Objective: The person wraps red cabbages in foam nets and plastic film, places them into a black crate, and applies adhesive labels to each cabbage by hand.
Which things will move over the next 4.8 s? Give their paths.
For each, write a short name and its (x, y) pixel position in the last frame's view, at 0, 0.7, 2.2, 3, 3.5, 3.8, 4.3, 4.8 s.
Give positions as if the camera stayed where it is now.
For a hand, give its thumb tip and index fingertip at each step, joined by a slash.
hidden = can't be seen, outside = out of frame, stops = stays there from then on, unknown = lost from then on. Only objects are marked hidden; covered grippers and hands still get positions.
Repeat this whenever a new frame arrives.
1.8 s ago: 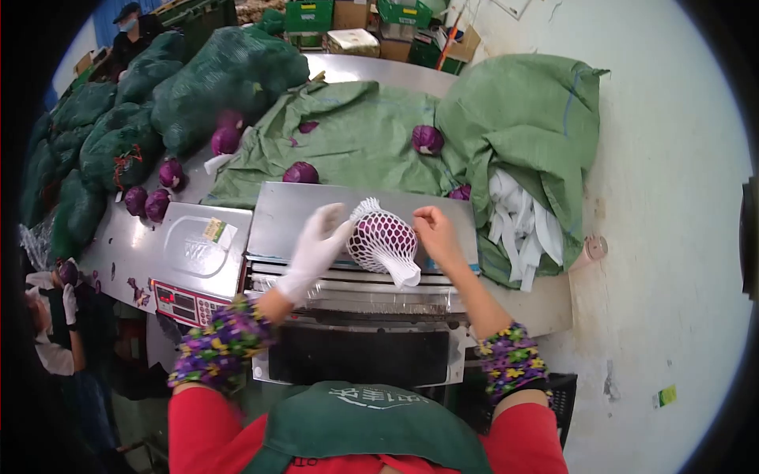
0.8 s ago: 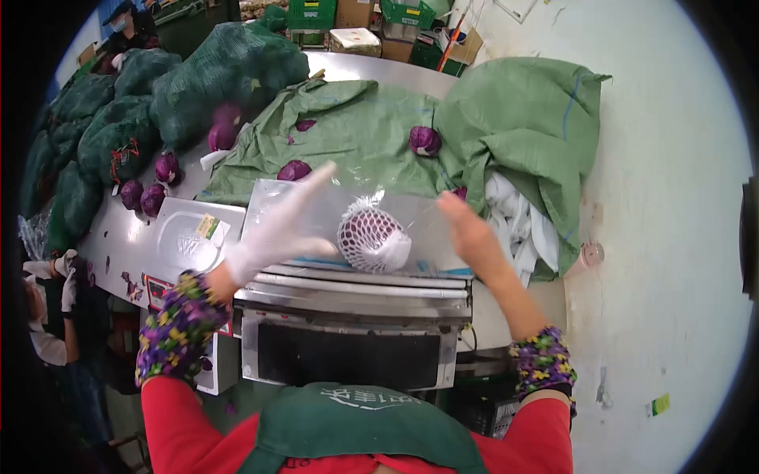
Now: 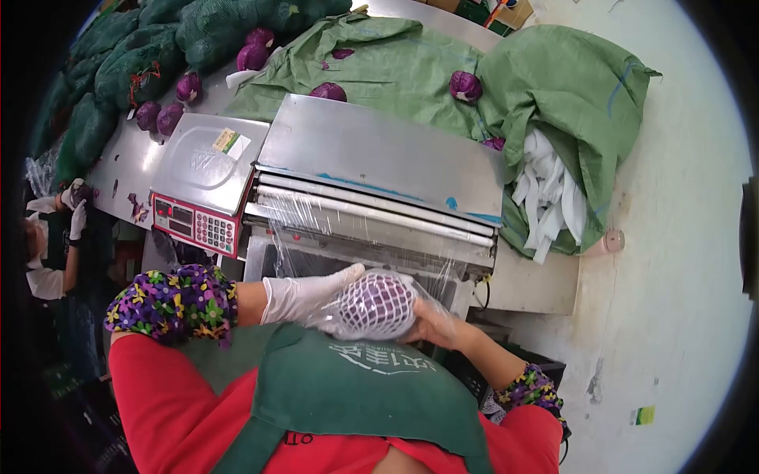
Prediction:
red cabbage in foam net: (377, 305) (389, 328) (347, 368) (452, 424) hidden hidden hidden hidden
red cabbage: (170, 117) (170, 117) (170, 117) (170, 117) (170, 117) (167, 119) (162, 119) (204, 146)
clear plastic film: (374, 290) (371, 326) (349, 371) (452, 424) hidden hidden hidden hidden
left hand: (363, 263)/(388, 303) (291, 281)/(298, 297) (341, 321)/(358, 338) (442, 377)/(436, 375) (299, 309)/(309, 293) (163, 127)/(153, 123) (159, 107)/(142, 108) (207, 167)/(207, 125)
right hand: (414, 295)/(388, 296) (466, 324)/(454, 332) (379, 383)/(382, 352) (465, 431)/(454, 425) (485, 347)/(496, 341) (456, 315)/(457, 314) (468, 330)/(473, 334) (511, 292)/(516, 285)

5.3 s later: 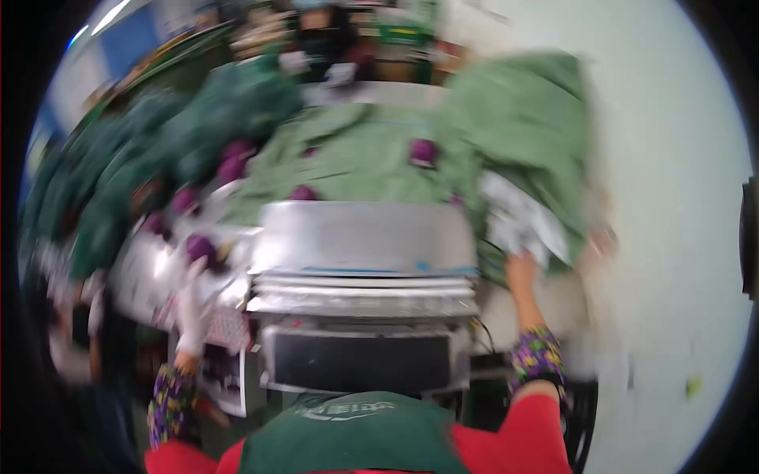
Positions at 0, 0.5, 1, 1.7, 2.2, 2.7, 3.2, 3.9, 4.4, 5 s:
red cabbage: (200, 251) (198, 253) (198, 253) (198, 253) (201, 269) (192, 329) (342, 242) hidden hidden (356, 245)
white foam net: hidden (474, 232) (280, 353) (207, 324) (201, 262) (195, 332) (344, 247) hidden hidden (357, 247)
left hand: (213, 294)/(204, 262) (259, 341)/(246, 321) (232, 311)/(231, 302) (197, 310)/(204, 302) (179, 261)/(199, 260) (167, 303)/(177, 293) (308, 228)/(317, 214) (350, 219)/(353, 229) unknown
right hand: (510, 258)/(513, 257) (480, 241)/(488, 236) (272, 314)/(278, 323) (192, 286)/(200, 276) (209, 244)/(211, 247) (221, 299)/(226, 290) (370, 222)/(365, 220) (350, 200)/(349, 197) unknown

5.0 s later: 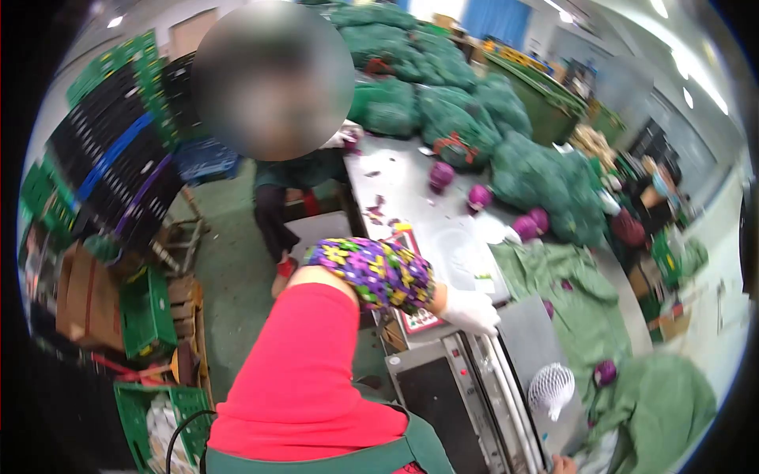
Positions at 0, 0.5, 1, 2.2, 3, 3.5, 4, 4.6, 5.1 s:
red cabbage: (551, 387) (551, 387) (551, 387) (463, 445) outside outside outside outside outside
white foam net: (551, 390) (551, 390) (551, 390) (461, 445) outside outside outside outside outside
clear plastic film: hidden (513, 412) (514, 408) (471, 429) (420, 463) outside outside outside outside
left hand: (482, 332)/(486, 330) (482, 333)/(496, 339) (522, 364)/(519, 368) (490, 432)/(462, 457) (419, 417)/(407, 428) outside outside outside outside
right hand: outside/(561, 458) outside/(551, 460) (543, 457)/(544, 460) (453, 466)/(446, 460) outside outside (425, 465)/(425, 457) outside outside

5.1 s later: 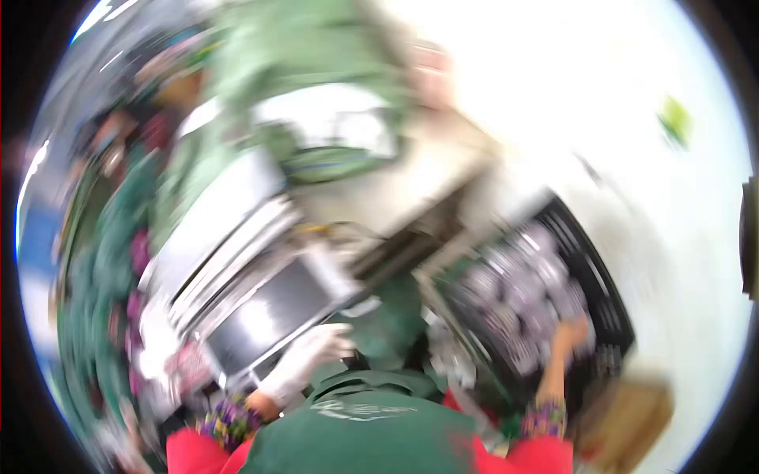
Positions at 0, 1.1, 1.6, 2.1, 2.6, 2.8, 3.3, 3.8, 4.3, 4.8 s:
red cabbage: hidden (129, 323) (119, 324) (142, 325) (148, 323) (148, 323) (148, 323) (148, 323) (148, 323) (149, 349)
white foam net: hidden hidden hidden hidden hidden (303, 126) (193, 295) (173, 376) (156, 318) (164, 344)
left hand: (329, 335)/(344, 331) (133, 328)/(117, 314) (124, 328)/(107, 320) (146, 331)/(129, 317) (144, 334)/(129, 319) (150, 356)/(140, 344) (146, 299)/(138, 292) (128, 343)/(126, 343) (154, 340)/(159, 334) (156, 364)/(163, 349)
right hand: (563, 319)/(579, 317) (349, 270)/(361, 267) (381, 265)/(380, 266) (347, 256)/(347, 259) (358, 140)/(357, 129) (303, 133)/(301, 128) (148, 279)/(158, 286) (140, 332)/(145, 331) (134, 303)/(134, 293) (135, 337)/(138, 336)

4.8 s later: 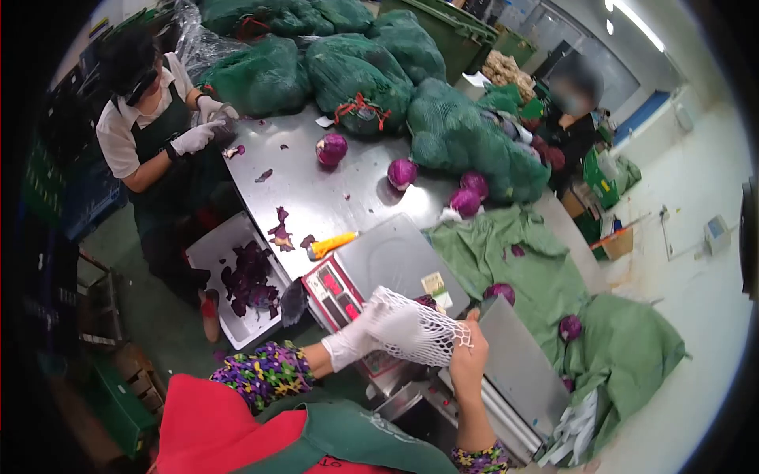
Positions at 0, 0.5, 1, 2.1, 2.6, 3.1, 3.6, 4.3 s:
red cabbage: (417, 320) (476, 454) (502, 473) (534, 395) (534, 395) (506, 442) (463, 463) outside
white foam net: (415, 329) (459, 446) (485, 468) (527, 392) (527, 392) (497, 441) (457, 461) outside
clear plastic film: hidden hidden hidden (505, 427) (566, 396) (521, 434) (472, 458) outside
left hand: (376, 298)/(397, 307) (473, 405)/(485, 412) (531, 414)/(530, 428) (484, 406)/(499, 405) (548, 402)/(576, 375) (536, 426)/(511, 435) (470, 464)/(461, 458) (421, 473)/(415, 472)
right hand: (457, 330)/(453, 327) (527, 458)/(511, 456) (529, 465)/(511, 454) (523, 445)/(525, 441) (580, 408)/(590, 398) (532, 457)/(509, 441) outside outside

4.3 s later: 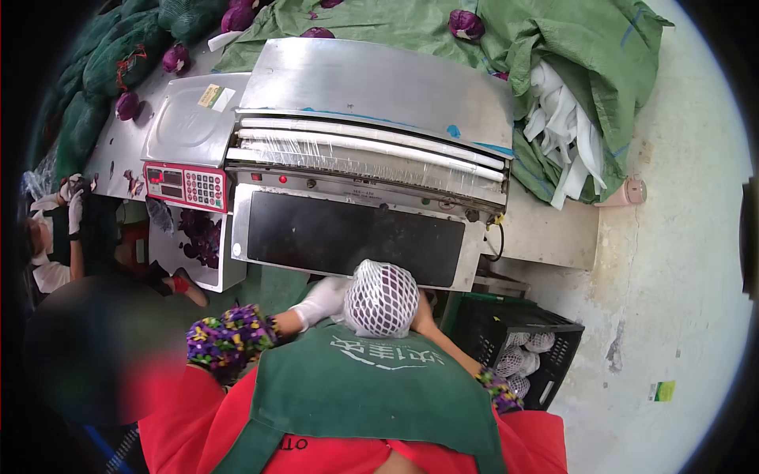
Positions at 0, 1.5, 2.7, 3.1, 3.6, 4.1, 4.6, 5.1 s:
red cabbage: (381, 299) (472, 429) (456, 417) stops
white foam net: (381, 299) (471, 427) (456, 417) stops
clear plastic film: (381, 299) (473, 429) (456, 417) stops
strip of adhesive labels: hidden outside (411, 461) outside outside (489, 378) (527, 402) (552, 409)
adhesive label: hidden hidden hidden (447, 455) (473, 445) (550, 362) (546, 338) (548, 344)
adhesive label: hidden hidden hidden hidden hidden (561, 294) (504, 364) (525, 370)
left hand: (358, 291)/(360, 292) (479, 411)/(473, 407) (453, 428)/(441, 424) (448, 468)/(469, 454) (477, 441)/(475, 437) (552, 313)/(541, 299) (498, 379)/(497, 375) (529, 370)/(526, 365)
right hand: (391, 299)/(390, 291) (480, 444)/(490, 429) (388, 447)/(383, 444) (441, 456)/(442, 451) (485, 452)/(479, 449) (554, 364)/(555, 367) (539, 337)/(559, 337) (529, 376)/(526, 374)

